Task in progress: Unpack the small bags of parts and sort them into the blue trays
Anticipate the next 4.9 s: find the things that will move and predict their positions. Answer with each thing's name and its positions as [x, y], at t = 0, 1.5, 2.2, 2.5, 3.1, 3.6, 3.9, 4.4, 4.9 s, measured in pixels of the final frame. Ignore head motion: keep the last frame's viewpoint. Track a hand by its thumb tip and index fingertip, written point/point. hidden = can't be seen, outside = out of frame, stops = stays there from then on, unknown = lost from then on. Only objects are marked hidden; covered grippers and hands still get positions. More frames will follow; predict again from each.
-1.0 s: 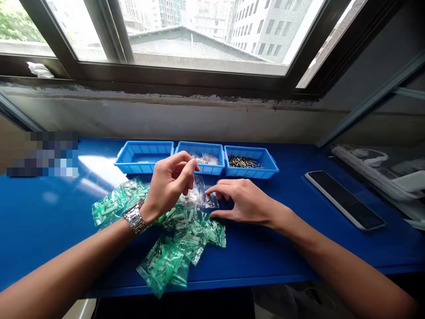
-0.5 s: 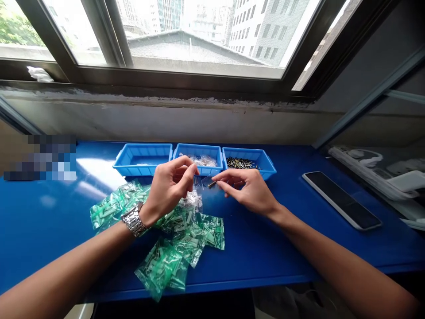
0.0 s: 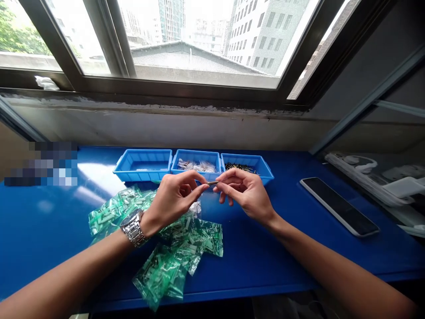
small clear bag of metal pins: [211, 185] [211, 174] [211, 185] [210, 184] [211, 186] [203, 169] hidden hidden hidden
small clear bag of metal pins: hidden hidden hidden hidden hidden hidden hidden [198, 194] [207, 167]
left hand: [211, 187]/[207, 188] [205, 181]/[205, 169] [212, 181]/[204, 191] [211, 182]/[203, 188] [209, 183]/[202, 196] [192, 165]/[193, 178] [189, 163]/[191, 177] [190, 164]/[190, 177] [200, 170]/[199, 169]
right hand: [216, 185]/[217, 182] [221, 183]/[215, 167] [219, 182]/[219, 191] [219, 180]/[213, 182] [219, 182]/[216, 195] [217, 171]/[209, 166] [212, 183]/[204, 176] [202, 193]/[199, 191] [215, 168]/[213, 174]

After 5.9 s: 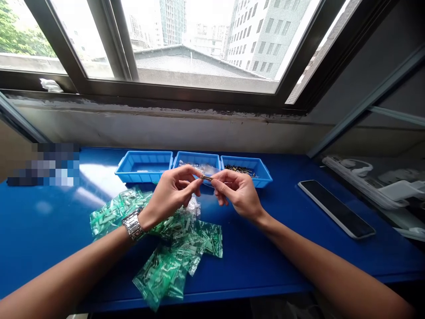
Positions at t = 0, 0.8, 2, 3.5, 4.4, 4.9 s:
small clear bag of metal pins: hidden hidden hidden hidden [191, 200] [207, 176]
left hand: [208, 180]/[204, 181] [207, 180]/[198, 185] [203, 180]/[207, 170] [195, 169]/[195, 184] [193, 167]/[196, 180] [199, 171]/[200, 171]
right hand: [210, 181]/[211, 184] [213, 176]/[209, 178] [217, 179]/[212, 167] [211, 178]/[211, 186] [196, 202]/[190, 200] [214, 175]/[211, 176]

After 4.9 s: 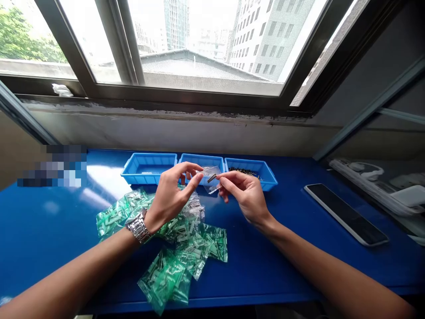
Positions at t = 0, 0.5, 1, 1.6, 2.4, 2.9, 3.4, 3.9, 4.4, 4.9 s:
small clear bag of metal pins: [211, 179] [212, 184] [212, 183] [212, 175] [212, 187] [211, 180] [210, 188] hidden hidden hidden
left hand: [204, 174]/[204, 173] [211, 183]/[208, 187] [210, 182]/[205, 186] [205, 179]/[207, 169] [211, 180]/[203, 188] [208, 179]/[207, 180] [208, 178]/[201, 186] [192, 165]/[196, 174] [195, 168]/[198, 181] [195, 169]/[198, 181]
right hand: [219, 178]/[216, 179] [217, 181]/[215, 182] [217, 181]/[216, 186] [219, 181]/[215, 166] [219, 178]/[218, 192] [219, 180]/[212, 172] [217, 182]/[215, 191] [210, 189]/[204, 188] [199, 207]/[194, 205] [202, 201]/[200, 203]

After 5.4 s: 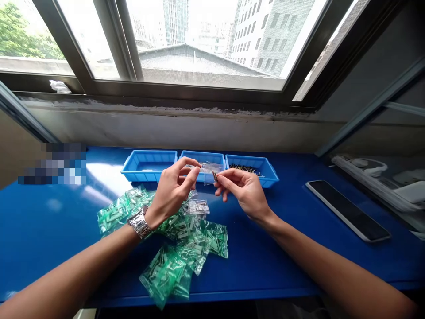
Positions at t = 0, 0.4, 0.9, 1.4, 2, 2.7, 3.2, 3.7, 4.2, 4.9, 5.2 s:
small clear bag of metal pins: [210, 176] [210, 182] [210, 178] [211, 173] [211, 184] [211, 170] [212, 167] hidden hidden hidden hidden
small clear bag of metal pins: hidden hidden hidden hidden hidden hidden hidden [199, 206] [203, 199] [210, 181] [210, 182]
left hand: [202, 167]/[202, 170] [213, 182]/[207, 188] [210, 181]/[207, 181] [203, 176]/[208, 171] [213, 176]/[201, 187] [206, 174]/[209, 166] [198, 162]/[201, 173] [197, 164]/[202, 175] [199, 167]/[201, 179] [212, 181]/[209, 185] [213, 181]/[209, 186]
right hand: [216, 177]/[216, 179] [214, 180]/[214, 185] [217, 178]/[212, 175] [218, 180]/[213, 169] [216, 178]/[218, 188] [219, 176]/[215, 163] [220, 170]/[217, 175] [204, 203]/[200, 195] [208, 195]/[205, 198] [218, 178]/[215, 179] [215, 181]/[214, 183]

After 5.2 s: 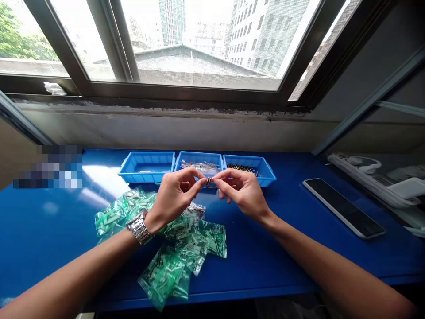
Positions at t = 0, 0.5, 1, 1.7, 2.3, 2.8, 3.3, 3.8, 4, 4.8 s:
small clear bag of metal pins: [208, 183] [210, 176] [209, 174] [210, 185] [208, 179] [207, 186] hidden hidden hidden hidden
small clear bag of metal pins: hidden hidden hidden hidden hidden hidden hidden [200, 199] [204, 188] [209, 184]
left hand: [210, 182]/[206, 186] [203, 179]/[208, 172] [202, 176]/[206, 171] [211, 180]/[201, 188] [205, 179]/[205, 178] [202, 173]/[195, 193] [198, 169]/[192, 187] [198, 170]/[193, 189] [198, 169]/[193, 187] [211, 181]/[206, 186]
right hand: [212, 181]/[212, 184] [217, 178]/[211, 170] [218, 180]/[211, 166] [216, 179]/[215, 188] [217, 176]/[211, 175] [215, 179]/[216, 192] [204, 195]/[201, 194] [203, 204]/[207, 202] [204, 194]/[214, 193] [211, 183]/[214, 189]

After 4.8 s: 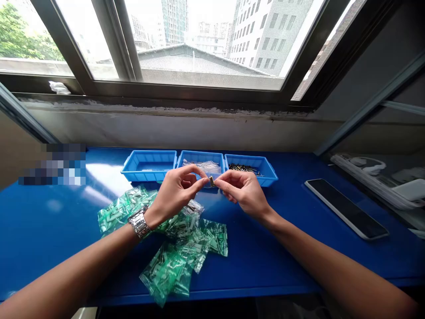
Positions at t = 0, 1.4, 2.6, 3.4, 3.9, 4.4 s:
small clear bag of metal pins: [211, 183] [211, 180] [211, 172] [211, 180] [207, 186] hidden
left hand: [213, 180]/[208, 185] [210, 176]/[205, 183] [206, 175]/[207, 168] [210, 178]/[207, 181] [205, 170]/[199, 183] [183, 152]/[187, 162]
right hand: [213, 182]/[216, 188] [216, 177]/[220, 186] [218, 177]/[214, 163] [217, 175]/[217, 181] [213, 182]/[215, 192] [206, 195]/[201, 194]

